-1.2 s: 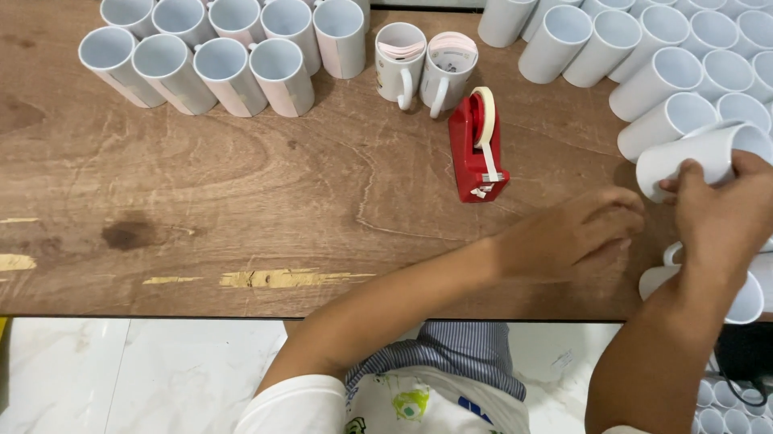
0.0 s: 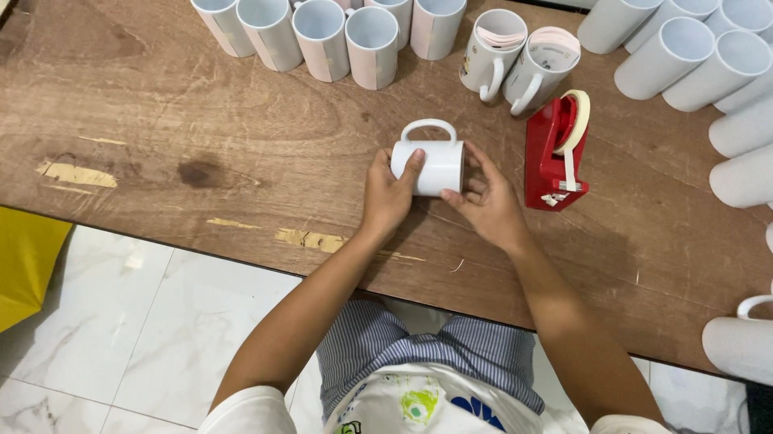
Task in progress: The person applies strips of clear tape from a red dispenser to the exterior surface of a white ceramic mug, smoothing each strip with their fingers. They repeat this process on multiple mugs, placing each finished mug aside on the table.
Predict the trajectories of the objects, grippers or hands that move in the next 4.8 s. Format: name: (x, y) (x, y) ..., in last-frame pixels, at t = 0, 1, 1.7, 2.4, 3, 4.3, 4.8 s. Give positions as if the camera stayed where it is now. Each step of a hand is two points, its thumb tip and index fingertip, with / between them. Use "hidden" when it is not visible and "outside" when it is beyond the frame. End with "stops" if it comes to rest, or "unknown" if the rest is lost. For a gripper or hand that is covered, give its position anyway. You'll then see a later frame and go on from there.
pale pink transfer paper: hidden hidden (493, 29) (491, 19) (496, 17) (424, 163) (421, 167)
left hand: (418, 151)/(408, 158) (422, 174)/(416, 153) (419, 174)/(414, 150) (421, 174)/(414, 149) (421, 176)/(415, 153) (403, 165)/(408, 163) (411, 187)/(406, 148)
right hand: (442, 196)/(468, 142) (521, 36)/(513, 25) (509, 30)/(502, 20) (498, 31)/(499, 16) (501, 21)/(500, 3) (432, 181)/(434, 149) (430, 189)/(433, 154)

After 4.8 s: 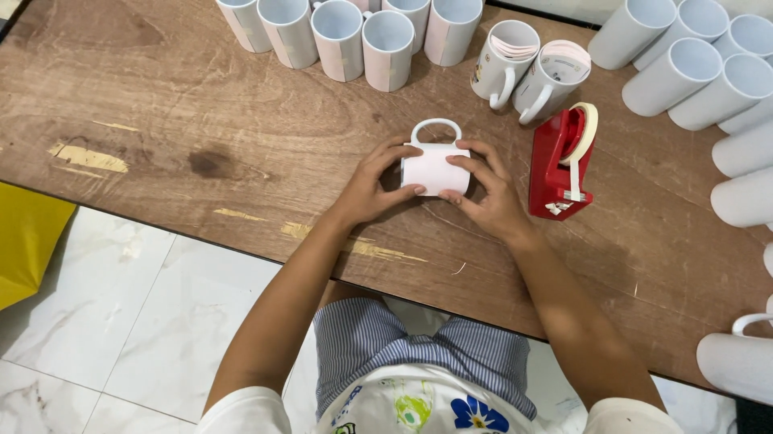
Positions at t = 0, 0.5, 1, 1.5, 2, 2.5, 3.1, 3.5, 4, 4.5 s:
strip of tape: (575, 180) (575, 180) (575, 180) (575, 180) (575, 180) (578, 177) (588, 168) (584, 174) (579, 183) (578, 184)
right hand: (442, 193)/(448, 159) (442, 197)/(454, 160) (444, 197)/(455, 159) (445, 197)/(455, 158) (465, 205)/(472, 165) (583, 180)/(583, 190) (597, 183)/(587, 180) (588, 188)/(604, 185) (578, 202)/(598, 199) (572, 206)/(608, 193)

